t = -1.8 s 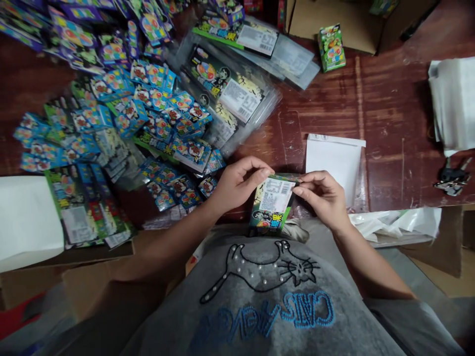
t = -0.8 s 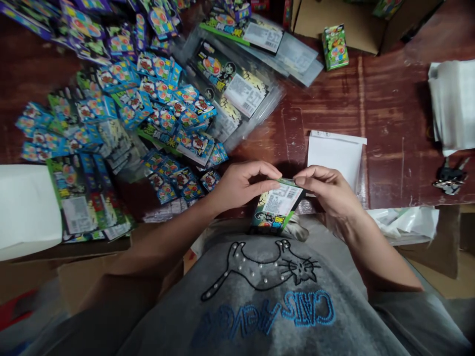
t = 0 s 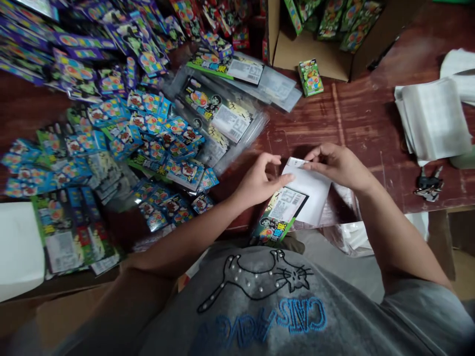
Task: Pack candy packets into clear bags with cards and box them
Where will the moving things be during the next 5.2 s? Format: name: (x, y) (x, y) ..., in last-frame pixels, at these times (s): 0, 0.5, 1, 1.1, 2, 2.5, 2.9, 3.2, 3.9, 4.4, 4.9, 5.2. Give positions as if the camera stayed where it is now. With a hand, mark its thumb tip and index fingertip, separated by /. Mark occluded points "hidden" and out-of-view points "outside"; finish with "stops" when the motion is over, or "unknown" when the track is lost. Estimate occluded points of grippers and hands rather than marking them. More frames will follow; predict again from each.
filled clear bag with green-black card: (280, 215) (276, 209) (277, 208) (277, 208) (259, 230) (235, 200) (242, 242) (244, 242) (251, 247) (247, 247) (28, 248) (34, 249)
blank white sticker backing sheet: (310, 190) (301, 183) (307, 187) (306, 186) (289, 201) stops
left hand: (290, 179)/(283, 169) (283, 162)/(285, 159) (289, 160)/(281, 169) (287, 162)/(279, 170) (269, 210)/(267, 198) (210, 226)/(189, 198) (228, 224)/(224, 208) (228, 220)/(229, 214) (247, 226)/(247, 218) (246, 230)/(248, 221) outside outside
right hand: (302, 168)/(304, 163) (295, 167)/(298, 154) (290, 152)/(293, 128) (294, 142)/(301, 118) (274, 201)/(272, 168) (280, 200)/(314, 158) (252, 216)/(271, 181) (256, 220)/(277, 174) (266, 222)/(270, 175) (253, 228)/(253, 216) (173, 209)/(153, 170) (188, 193)/(171, 150)

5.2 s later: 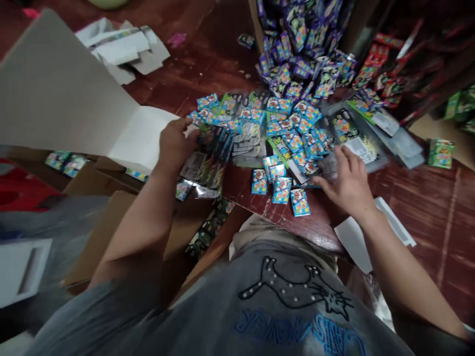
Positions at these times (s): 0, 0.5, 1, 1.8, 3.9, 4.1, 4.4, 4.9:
stack of filled candy bags: (210, 161) (210, 165) (206, 169) (196, 183) (186, 167) (179, 166) (189, 158) (184, 157)
white display box with lid: (145, 138) (145, 138) (145, 138) (145, 138) (170, 139) (159, 143) (149, 128) (167, 129)
left hand: (206, 134)/(197, 125) (221, 201)/(207, 172) (208, 200)/(185, 173) (209, 200)/(165, 184) (148, 168)/(164, 168) (134, 170)/(119, 162) (180, 154)/(169, 145) (284, 154)/(286, 141)
right hand: (309, 181)/(326, 149) (225, 169)/(198, 154) (215, 158)/(192, 154) (204, 191)/(178, 161) (195, 169)/(179, 149) (198, 174)/(167, 141) (206, 167)/(180, 124) (373, 138)/(375, 149)

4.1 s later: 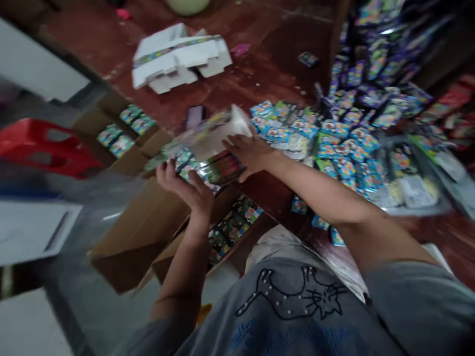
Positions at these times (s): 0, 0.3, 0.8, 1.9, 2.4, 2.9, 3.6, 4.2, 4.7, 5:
stack of filled candy bags: (223, 166) (236, 161) (231, 158) stops
white display box with lid: (215, 143) (213, 130) (225, 131) stops
clear bag with green-black card: hidden hidden hidden (439, 171) (401, 233) (396, 245) (387, 248) (424, 267) (408, 251) (410, 252)
spare clear bag with green-black card: hidden hidden (400, 174) (450, 154) (430, 179) stops
left hand: (196, 167)/(181, 156) (234, 158)/(224, 146) (351, 181)/(352, 167) (442, 143)/(457, 135) (432, 236)/(424, 231) (419, 252)/(402, 250) (421, 250)/(402, 238) outside/(441, 265) (456, 260)/(436, 245) (461, 265)/(439, 245)
right hand: (242, 179)/(223, 143) (258, 175)/(245, 132) (435, 176)/(433, 187) outside (456, 230)/(468, 214) (451, 253)/(453, 242) (447, 264)/(429, 260) outside/(472, 276) (466, 279)/(444, 262) outside/(436, 268)

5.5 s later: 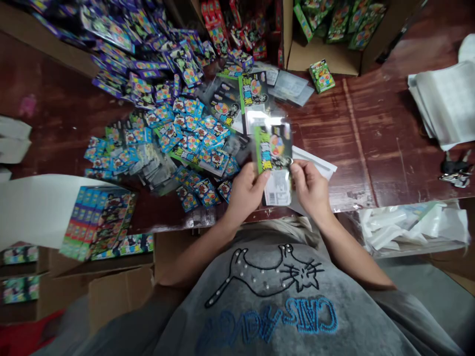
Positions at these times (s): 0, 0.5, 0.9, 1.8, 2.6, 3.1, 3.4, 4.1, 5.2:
blank white sticker backing sheet: (313, 176) (306, 181) (344, 158) hidden hidden hidden hidden hidden hidden
clear bag with green-black card: (274, 163) (266, 160) (263, 162) stops
sheet of printed round stickers: hidden hidden hidden (358, 178) (348, 162) (359, 171) stops
green candy packet: (321, 76) (321, 76) (321, 76) (321, 76) (321, 76) (321, 76) (321, 76) (310, 99) (314, 157)
left hand: (272, 170)/(269, 166) (266, 169)/(252, 147) (362, 190)/(352, 134) (340, 142)/(334, 128) (338, 134)/(330, 142) (345, 166)/(344, 166) (330, 143)/(332, 136) (253, 28)/(254, 26) (300, 169)/(309, 145)
right hand: (288, 171)/(288, 170) (317, 168)/(326, 153) (329, 192)/(334, 165) (382, 149)/(378, 160) (375, 146)/(370, 149) (380, 147)/(381, 151) (363, 128)/(387, 97) (312, 119)/(307, 84) (315, 174)/(313, 130)

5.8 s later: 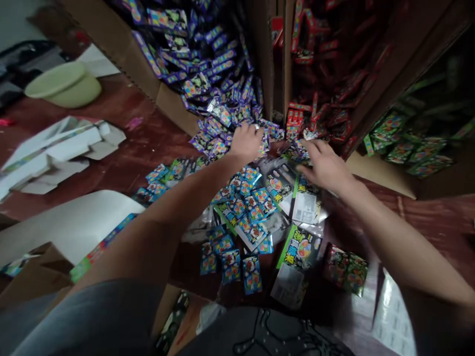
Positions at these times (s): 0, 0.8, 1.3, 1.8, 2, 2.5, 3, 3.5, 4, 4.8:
clear bag with green-black card: (296, 265) (296, 265) (296, 265) (296, 265) (296, 265) (296, 265) (296, 265) (297, 272) (324, 308) (294, 301)
purple candy packet: hidden (226, 152) (245, 295) (267, 266) (314, 295) (336, 308) (334, 314) (403, 355) outside hidden
blue candy packet: hidden hidden hidden (298, 322) (350, 307) (377, 332) (356, 333) outside outside (339, 325)
left hand: (262, 152)/(264, 130) (226, 162)/(235, 136) (272, 312)/(245, 285) (268, 267)/(263, 258) (318, 297)/(316, 266) (331, 333)/(348, 291) (328, 333)/(349, 283) (304, 303)/(323, 309) (310, 342)/(345, 307) (291, 333)/(301, 287)
right hand: (300, 167)/(302, 142) (233, 272)/(224, 247) (239, 315)/(234, 292) (306, 312)/(292, 286) (347, 291)/(334, 268) outside/(384, 299) (338, 347)/(348, 289) outside/(440, 353) outside (340, 354)/(329, 300)

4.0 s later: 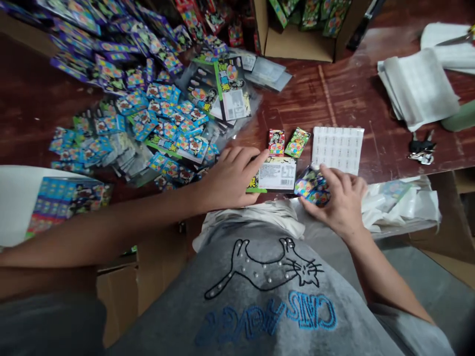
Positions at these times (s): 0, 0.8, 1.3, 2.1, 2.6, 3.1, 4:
clear bag with green-black card: (266, 175) (252, 191) (254, 188) (252, 187) (253, 185) (254, 184) (258, 177)
green candy packet: (297, 142) (297, 142) (297, 142) hidden hidden hidden (286, 152)
red candy packet: (276, 142) (276, 142) (276, 142) (279, 172) (279, 170) (272, 174) hidden
blue candy packet: (313, 193) (280, 181) hidden hidden hidden hidden hidden
left hand: (256, 195)/(270, 157) (254, 207)/(249, 174) (258, 203)/(250, 172) (255, 204)/(243, 173) (256, 202)/(244, 171) (258, 201)/(247, 168) (262, 193)/(250, 161)
right hand: (302, 200)/(321, 163) (283, 196)/(270, 171) (281, 184)/(282, 150) (283, 186)/(265, 167) (282, 187)/(266, 160) (282, 188)/(262, 157) (294, 166)/(275, 141)

